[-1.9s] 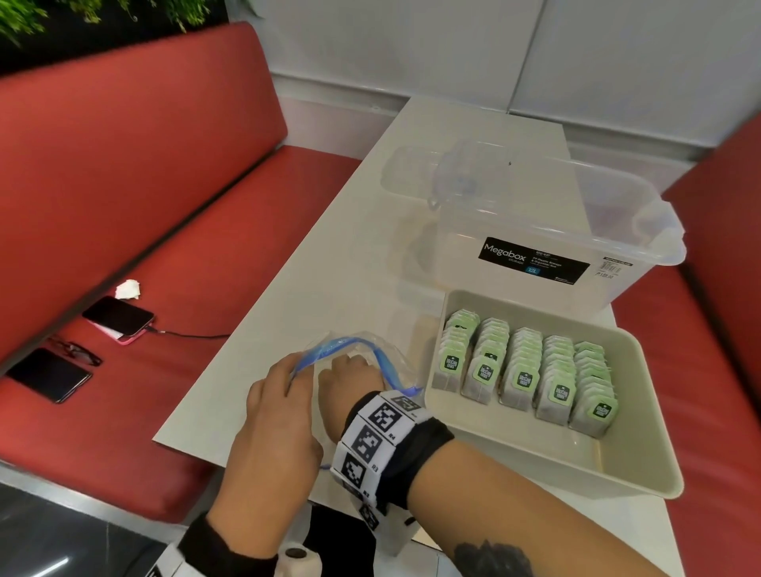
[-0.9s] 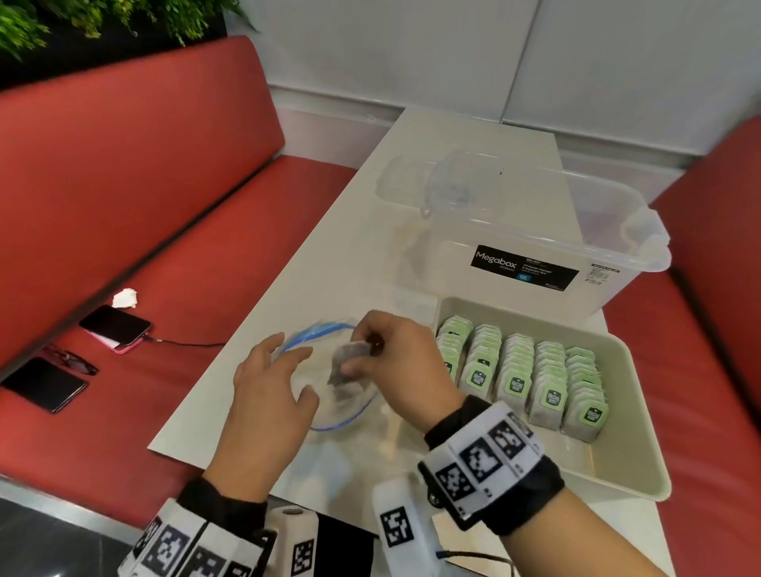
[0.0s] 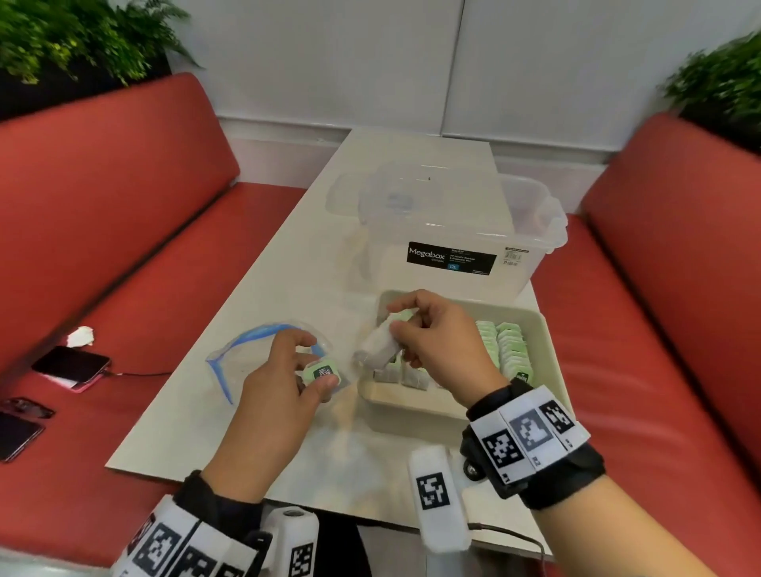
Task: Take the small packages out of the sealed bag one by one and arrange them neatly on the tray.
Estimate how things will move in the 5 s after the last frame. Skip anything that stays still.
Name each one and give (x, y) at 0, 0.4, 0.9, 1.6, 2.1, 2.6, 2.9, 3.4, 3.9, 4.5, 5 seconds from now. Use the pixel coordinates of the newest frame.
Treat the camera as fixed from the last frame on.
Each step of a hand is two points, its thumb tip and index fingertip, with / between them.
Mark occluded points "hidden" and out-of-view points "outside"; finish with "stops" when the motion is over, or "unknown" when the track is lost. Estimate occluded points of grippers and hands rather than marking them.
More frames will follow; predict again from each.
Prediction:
small green-labelled packet: (378, 346) (400, 359) (422, 342) (367, 353) (415, 344) (389, 368) stops
small green-labelled packet: (322, 375) (357, 386) (347, 393) (343, 401) (355, 402) (342, 422) (341, 423) (349, 381) (378, 331) (385, 324) (414, 348)
left hand: (335, 374)/(322, 346) (357, 397)/(363, 401) (354, 404)/(360, 384) (359, 418)/(381, 369) (357, 420)/(361, 361) (348, 437)/(353, 391) (347, 430)/(349, 380) (352, 382)/(340, 343) (370, 307)/(370, 303) (387, 318)/(387, 324) (392, 348)/(382, 308)
right hand: (395, 325)/(387, 318) (409, 347)/(414, 348) (416, 317)/(415, 318) (367, 343)/(360, 336) (414, 329)/(412, 323) (396, 356)/(394, 351) (393, 352)/(395, 345) (370, 323)/(372, 326) (384, 317)/(388, 316) (386, 312)/(390, 310) (416, 331)/(419, 326)

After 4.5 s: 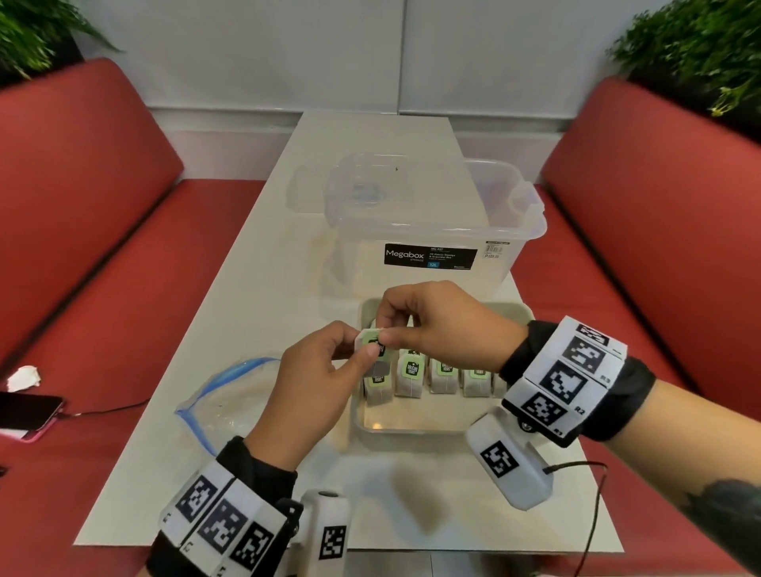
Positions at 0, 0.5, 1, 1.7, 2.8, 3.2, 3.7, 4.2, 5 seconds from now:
clear zip bag with blue seal: (232, 404) (232, 404) (232, 404) (232, 404) (232, 404) (232, 404) (249, 393) (223, 400) (216, 409)
small green-labelled packet: (375, 350) (407, 367) (415, 383) (410, 384) (411, 373) stops
left hand: (377, 344)/(378, 352) (386, 375)/(370, 335) (378, 438)/(374, 419) (377, 449)/(377, 434) (380, 452)/(380, 430) (227, 409)/(244, 410) (226, 457)/(228, 385) (188, 489)/(206, 411) (215, 411)/(209, 373)
right hand: (375, 338)/(379, 335) (408, 350)/(410, 343) (416, 367)/(414, 365) (439, 392)/(409, 406) (435, 408)/(419, 390) (407, 374)/(389, 374) (265, 442)/(256, 434) (260, 487)/(277, 452) (247, 370)/(254, 362)

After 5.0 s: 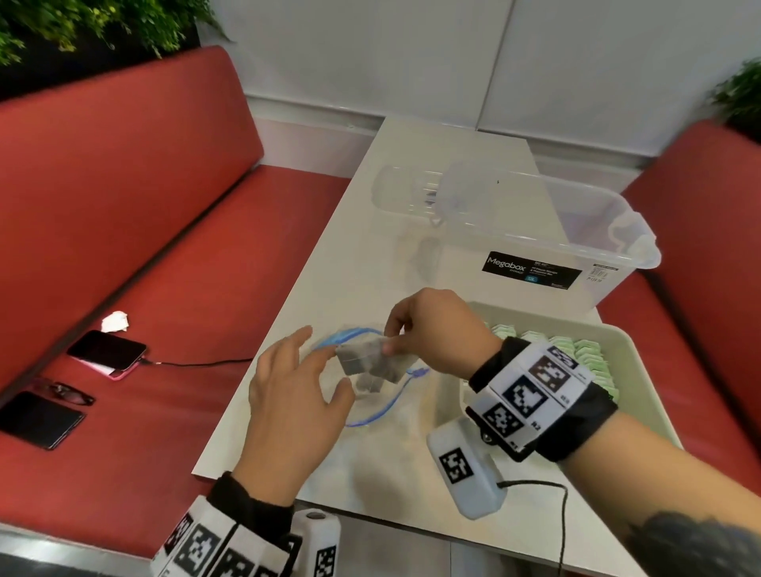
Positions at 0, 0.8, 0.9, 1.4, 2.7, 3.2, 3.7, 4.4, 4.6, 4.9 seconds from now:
small green-labelled packet: (386, 360) (439, 344) (441, 340) (459, 333) (537, 395) (538, 389) (562, 387) (562, 387) (562, 387) hidden
small green-labelled packet: (356, 357) (434, 378) (442, 365) (473, 353) (494, 379) (494, 378) (498, 368) (534, 359) (528, 369) (512, 389)
left hand: (347, 376)/(342, 341) (438, 383)/(440, 379) (444, 371)/(447, 364) (474, 355)/(477, 355) (499, 385)/(498, 376) (499, 381)/(499, 380) (490, 373)/(488, 346) (516, 373)/(518, 350) (500, 402)/(507, 381) (504, 438)/(497, 420)
right hand: (380, 344)/(385, 338) (426, 320)/(438, 322) (434, 299)/(443, 321) (458, 327)/(467, 323) (546, 382)/(540, 376) (539, 369)/(547, 365) (529, 357)/(503, 338) (534, 350)/(530, 339) (532, 358)/(527, 351) (513, 377)/(507, 372)

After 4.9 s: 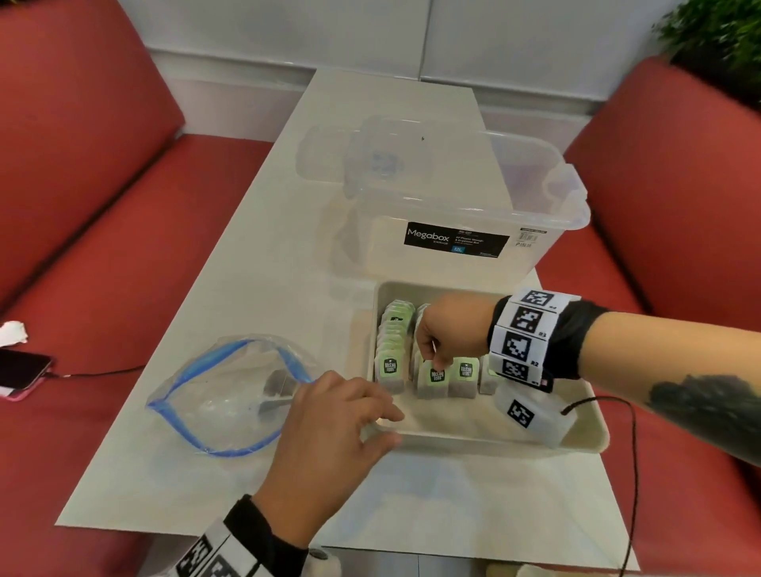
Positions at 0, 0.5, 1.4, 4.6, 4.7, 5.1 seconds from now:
clear zip bag with blue seal: (228, 396) (228, 396) (228, 396) hidden (254, 419) (256, 396)
small green-labelled packet: (434, 377) (429, 372) hidden (462, 374) stops
right hand: (434, 364)/(429, 358) (427, 351)/(427, 343) (443, 384)/(409, 378) (268, 442)/(270, 413) (273, 481)/(269, 426) (248, 431)/(255, 428)

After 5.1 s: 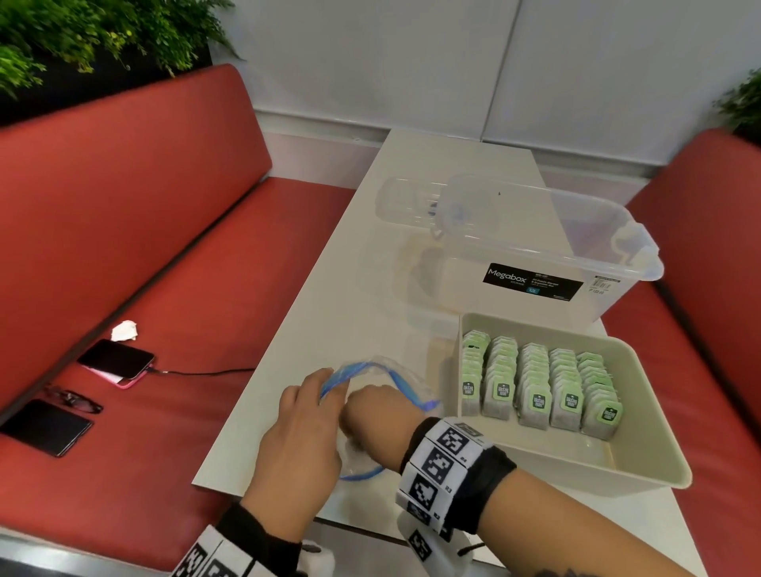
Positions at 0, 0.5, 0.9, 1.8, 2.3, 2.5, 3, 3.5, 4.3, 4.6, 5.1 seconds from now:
clear zip bag with blue seal: (371, 393) (359, 403) (370, 409) stops
small green-labelled packet: hidden hidden hidden (468, 338) (510, 366) (535, 367) (603, 390) (580, 414) stops
small green-labelled packet: hidden hidden hidden (456, 375) (508, 406) (504, 403) (501, 426) (502, 438) (501, 416) (518, 385) (539, 376)
left hand: (328, 434)/(350, 366) (377, 430)/(358, 367) (380, 369)/(384, 371) (455, 376)/(464, 377) (518, 407)/(514, 410) (515, 404)/(506, 407) (509, 431)/(511, 432) (513, 437)/(509, 435) (500, 416)/(509, 403) (512, 380)/(516, 383) (558, 398)/(554, 366)
right hand: (356, 424)/(358, 424) (363, 387)/(372, 365) (381, 362)/(381, 352) (481, 340)/(477, 314) (500, 352)/(489, 351) (529, 384)/(526, 354) (596, 388)/(595, 374) (577, 403)/(570, 395) (560, 374)/(561, 370) (521, 370)/(520, 363) (535, 348)/(545, 370)

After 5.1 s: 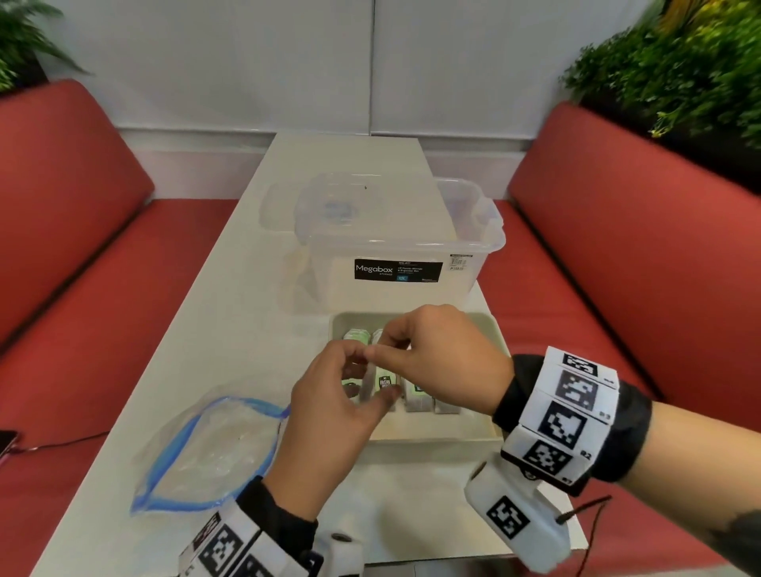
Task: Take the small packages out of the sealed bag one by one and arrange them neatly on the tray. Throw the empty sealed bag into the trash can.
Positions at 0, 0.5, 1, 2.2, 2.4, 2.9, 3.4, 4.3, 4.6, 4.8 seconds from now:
clear zip bag with blue seal: (212, 450) (212, 450) (212, 450) (212, 450) (212, 450) (202, 386) (228, 395) (295, 392) (319, 393) (295, 400)
small green-labelled packet: (371, 371) (390, 364) (478, 379) (480, 395) stops
left hand: (396, 388)/(380, 360) (400, 372)/(402, 371) (388, 415)/(389, 400) (230, 404)/(221, 358) (247, 435)/(236, 358) (154, 370)/(167, 355) (190, 376)/(221, 347) (242, 391)/(253, 387) (233, 401)/(289, 404) (252, 410)/(294, 397)
right hand: (360, 345)/(380, 364) (398, 358)/(402, 355) (479, 366)/(476, 363) (440, 364)/(448, 355) (372, 382)/(385, 378) (244, 450)/(218, 397) (252, 394)/(263, 340) (376, 338)/(355, 337) (356, 394)/(359, 370) (293, 402)/(279, 379)

